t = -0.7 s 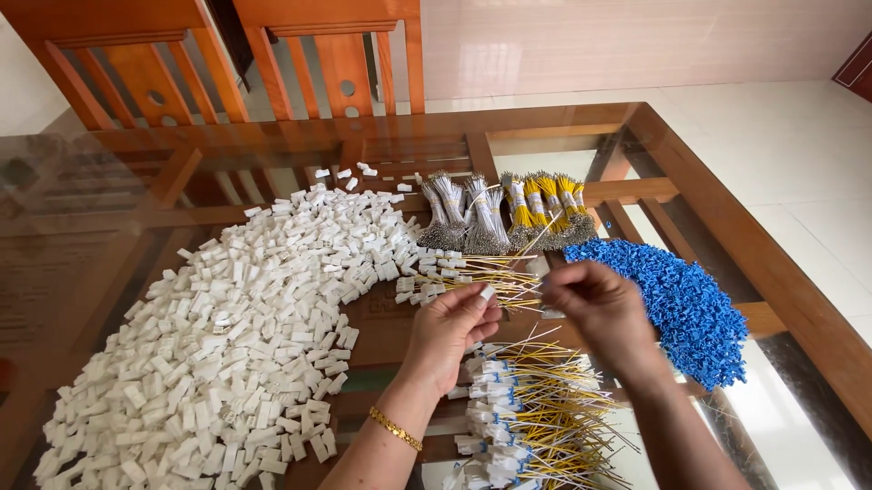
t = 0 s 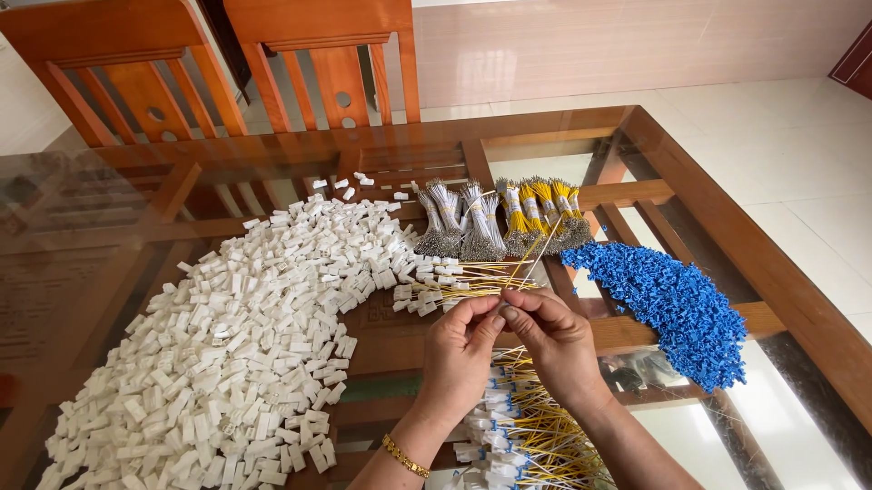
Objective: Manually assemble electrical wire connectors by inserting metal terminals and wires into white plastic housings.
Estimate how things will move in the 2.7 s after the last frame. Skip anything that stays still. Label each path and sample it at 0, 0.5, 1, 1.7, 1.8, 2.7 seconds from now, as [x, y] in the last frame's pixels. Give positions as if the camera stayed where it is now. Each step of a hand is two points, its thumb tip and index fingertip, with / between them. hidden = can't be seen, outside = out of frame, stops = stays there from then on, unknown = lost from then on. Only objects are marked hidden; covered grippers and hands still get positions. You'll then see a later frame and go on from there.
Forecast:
white connector with yellow and white wires: [503, 302] [485, 311] [479, 356] [479, 356] [479, 356] hidden
white connector with yellow and white wires: hidden hidden hidden [475, 304] [486, 303] [492, 311]
left hand: [503, 321]/[506, 303] [483, 321]/[490, 310] [445, 320]/[454, 306] [479, 315]/[473, 311] [482, 301]/[483, 303] [489, 331]/[494, 310]
right hand: [508, 317]/[501, 299] [535, 299]/[525, 273] [584, 293]/[593, 295] [544, 290]/[546, 284] [530, 304]/[526, 297] [505, 319]/[500, 301]

